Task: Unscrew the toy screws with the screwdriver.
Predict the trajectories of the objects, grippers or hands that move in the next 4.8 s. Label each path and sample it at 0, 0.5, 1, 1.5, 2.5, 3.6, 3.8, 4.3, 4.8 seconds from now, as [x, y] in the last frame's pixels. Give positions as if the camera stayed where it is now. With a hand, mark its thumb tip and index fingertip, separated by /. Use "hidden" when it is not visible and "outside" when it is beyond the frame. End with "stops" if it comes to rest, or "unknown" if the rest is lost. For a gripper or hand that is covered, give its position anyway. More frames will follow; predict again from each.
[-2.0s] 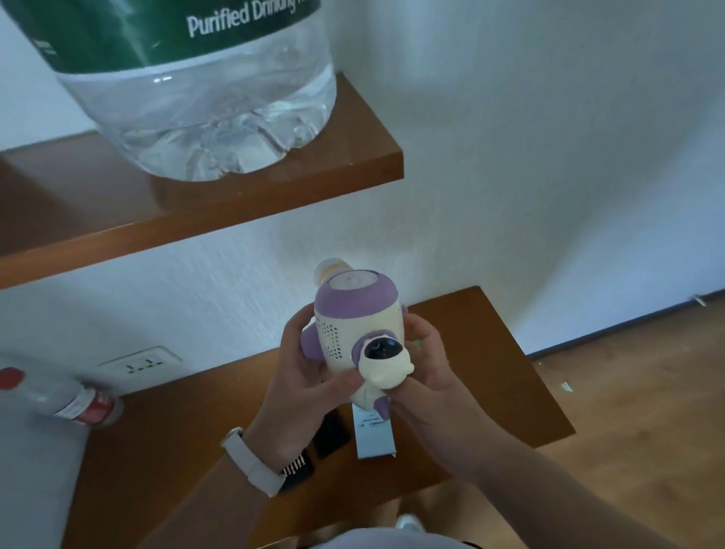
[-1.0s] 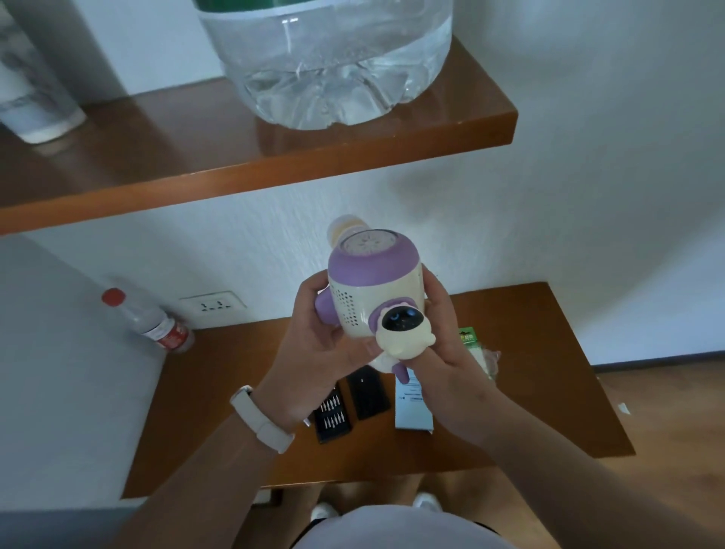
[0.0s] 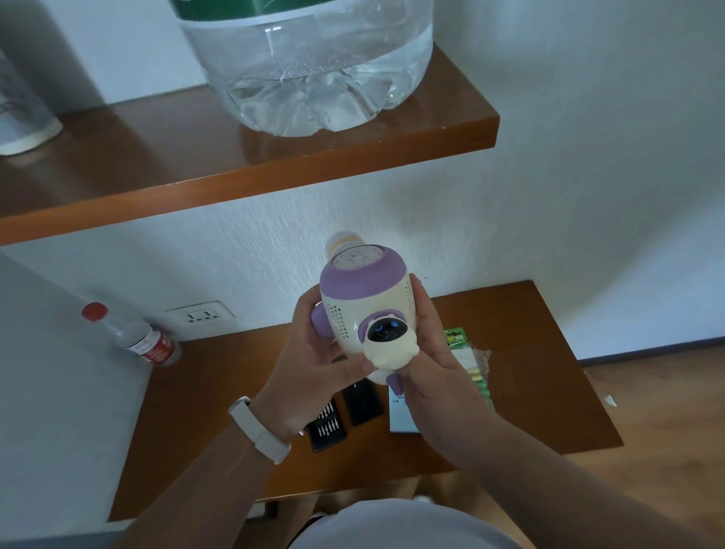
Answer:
white and purple toy bubble gun: [366, 308] [356, 317] [340, 310] [333, 315] [318, 306] [250, 317] [225, 315] [203, 337] [167, 341]
white and purple battery cover: [392, 381] [386, 386] [376, 362] [366, 366] [353, 352] [294, 354] [276, 361] [301, 449] [301, 449]
bunch of green batteries: hidden hidden hidden hidden hidden hidden [250, 343] [226, 364] [191, 366]
left hand: [386, 354]/[348, 288] [381, 367]/[340, 299] [373, 351]/[326, 298] [353, 345]/[316, 302] [345, 331]/[304, 297] [265, 335]/[249, 312] [239, 332]/[231, 309] [211, 354]/[206, 328] [184, 354]/[176, 327]
right hand: [380, 344]/[404, 273] [366, 363]/[382, 285] [361, 336]/[356, 274] [346, 343]/[347, 289] [338, 329]/[336, 272] [263, 323]/[247, 300] [246, 322]/[237, 293] [226, 337]/[227, 322] [230, 348]/[213, 350]

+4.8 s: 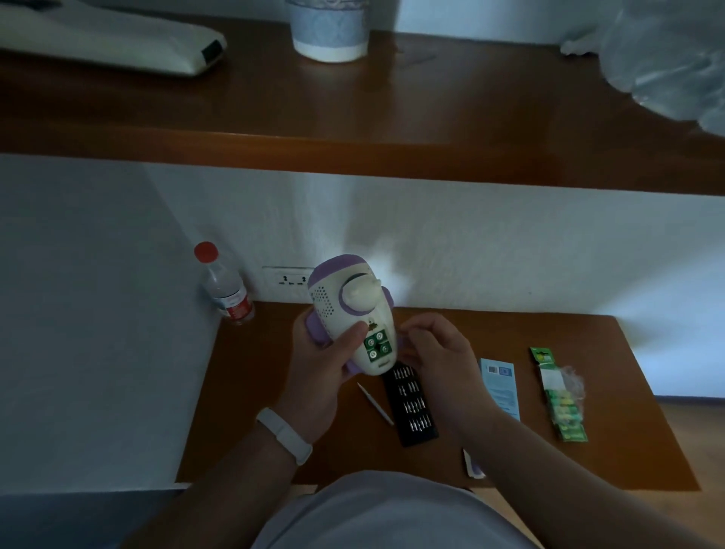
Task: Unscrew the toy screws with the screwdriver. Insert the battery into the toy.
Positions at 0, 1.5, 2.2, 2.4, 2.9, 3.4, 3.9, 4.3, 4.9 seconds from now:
white and purple toy bubble gun: [351, 311] [308, 304] [323, 295] [326, 293] [335, 292] [322, 284] [284, 305] [305, 353] [312, 374]
bunch of green batteries: [377, 344] [320, 338] hidden hidden hidden [334, 355] [347, 371] [366, 389] [378, 417]
left hand: [371, 329]/[361, 297] [317, 320]/[292, 276] [338, 325]/[292, 261] [340, 328]/[293, 260] [343, 331]/[308, 264] [331, 322]/[297, 258] [278, 296]/[290, 290] [299, 350]/[315, 344] [305, 380]/[317, 365]
right hand: [410, 332]/[396, 331] [339, 317]/[310, 320] [327, 316]/[304, 308] [331, 309]/[305, 302] [337, 307]/[312, 298] [322, 326]/[305, 321] [341, 351]/[333, 358] [360, 368]/[347, 375] [368, 384]/[360, 386]

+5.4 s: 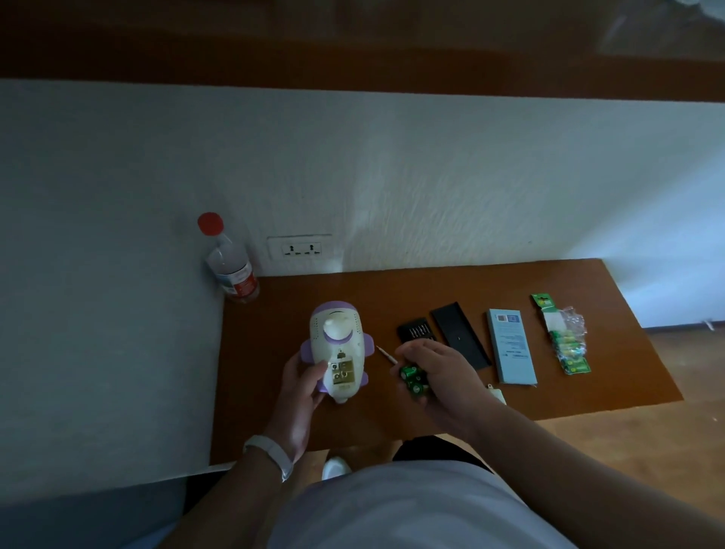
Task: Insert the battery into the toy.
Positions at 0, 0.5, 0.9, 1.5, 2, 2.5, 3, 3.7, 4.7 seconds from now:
bunch of green batteries: [415, 379] [409, 357] [524, 325] [633, 316] [625, 332] [630, 347] [649, 350] [631, 328] [628, 357]
light blue cardboard box: [511, 346] [511, 346] [511, 346] [511, 346] [511, 346] [517, 347] [566, 322] [616, 273] [601, 310]
left hand: [329, 363]/[320, 345] [378, 347]/[372, 331] [549, 339]/[531, 307] [657, 316]/[634, 305] [641, 331]/[618, 320] [534, 324]/[497, 312] [579, 299]/[548, 274] [636, 282]/[587, 228] [625, 287]/[630, 258]
right hand: [401, 350]/[392, 353] [400, 328]/[387, 334] [519, 298]/[504, 297] [626, 304]/[607, 302] [620, 321]/[605, 321] [626, 331]/[611, 339] [642, 332]/[629, 339] [617, 303]/[606, 318] [611, 323]/[588, 337]

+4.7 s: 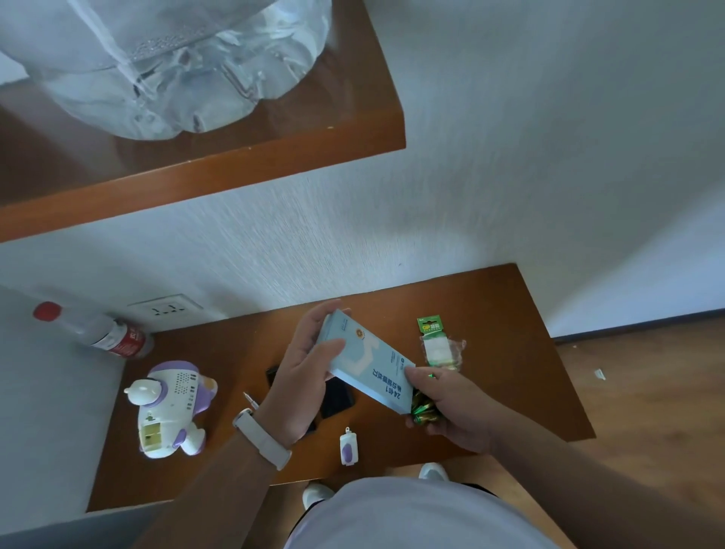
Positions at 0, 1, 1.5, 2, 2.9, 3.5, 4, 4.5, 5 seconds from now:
bunch of green batteries: [424, 408] [454, 401] [458, 400] [453, 393] [455, 328] [435, 318] [426, 315] hidden hidden
light blue cardboard box: [367, 361] [394, 373] [401, 365] [398, 346] [400, 397] [402, 388] [399, 379] [396, 376] [386, 353]
left hand: [342, 345]/[352, 310] [342, 349]/[368, 338] [353, 327]/[361, 322] [403, 344]/[371, 304] [408, 353]/[408, 331] [414, 342]/[410, 319] [415, 335]/[410, 314] [415, 328]/[404, 302] [393, 311]/[381, 289]
right hand: [401, 369]/[388, 384] [432, 370]/[423, 377] [437, 371]/[423, 376] [438, 359]/[418, 365] [438, 292]/[445, 309] [417, 282]/[426, 302] [411, 286]/[429, 313] [399, 300]/[413, 318] [409, 284]/[389, 291]

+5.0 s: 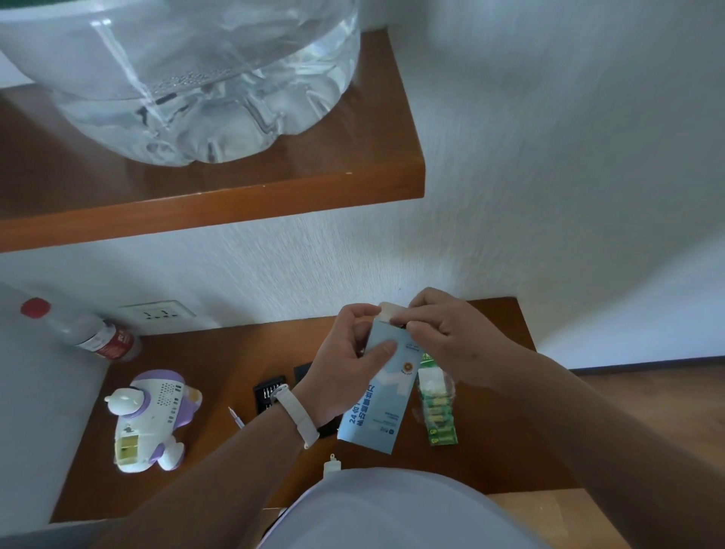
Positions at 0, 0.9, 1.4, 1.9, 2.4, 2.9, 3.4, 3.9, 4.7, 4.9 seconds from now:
light blue cardboard box: [381, 386] [381, 398] [378, 373] [391, 372] [403, 383] [415, 400] [386, 389] [363, 401] [371, 405] [371, 401]
left hand: [390, 342]/[380, 318] [403, 361]/[390, 332] [384, 334]/[377, 300] [370, 318]/[365, 310] [368, 322]/[376, 326] [385, 346]/[393, 336] [377, 403]/[379, 395] [354, 414]/[351, 401] [365, 424]/[361, 402] [371, 420]/[361, 396]
right hand: [409, 316]/[388, 321] [405, 303]/[398, 315] [438, 316]/[427, 329] [397, 348]/[390, 352] [406, 363]/[397, 364] [416, 373]/[408, 375] [393, 367]/[389, 368] [379, 409]/[381, 397] [384, 419]/[391, 418] [381, 416]/[390, 413]

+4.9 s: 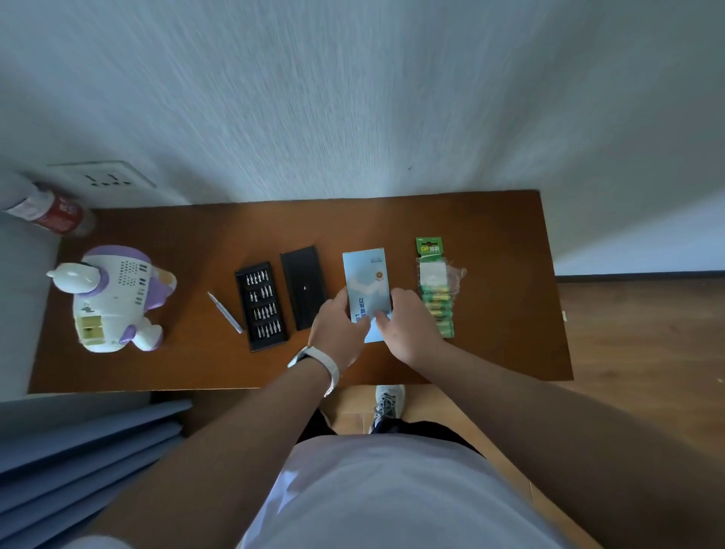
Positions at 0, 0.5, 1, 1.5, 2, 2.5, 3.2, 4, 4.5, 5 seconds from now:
green and gold battery: hidden hidden hidden [438, 297] [452, 292] [468, 298] [480, 296] [300, 285] [156, 304] [86, 331]
green and gold battery: hidden hidden hidden [447, 300] [447, 300] [466, 301] [482, 299] [268, 295] [87, 327] outside
left hand: [368, 311]/[357, 287] [371, 319]/[359, 290] [436, 308]/[426, 287] [440, 311]/[429, 276] [441, 312]/[428, 282] [440, 313]/[429, 278] [456, 293]/[441, 268] [282, 285]/[284, 281] [127, 310]/[126, 300] [51, 339]/[35, 334]
right hand: [378, 309]/[388, 306] [393, 305]/[398, 291] [465, 302]/[464, 290] [450, 293]/[446, 287] [451, 294]/[452, 285] [463, 304]/[468, 293] [472, 303]/[475, 302] [295, 293]/[284, 287] [149, 315]/[140, 287] [86, 333]/[71, 326]

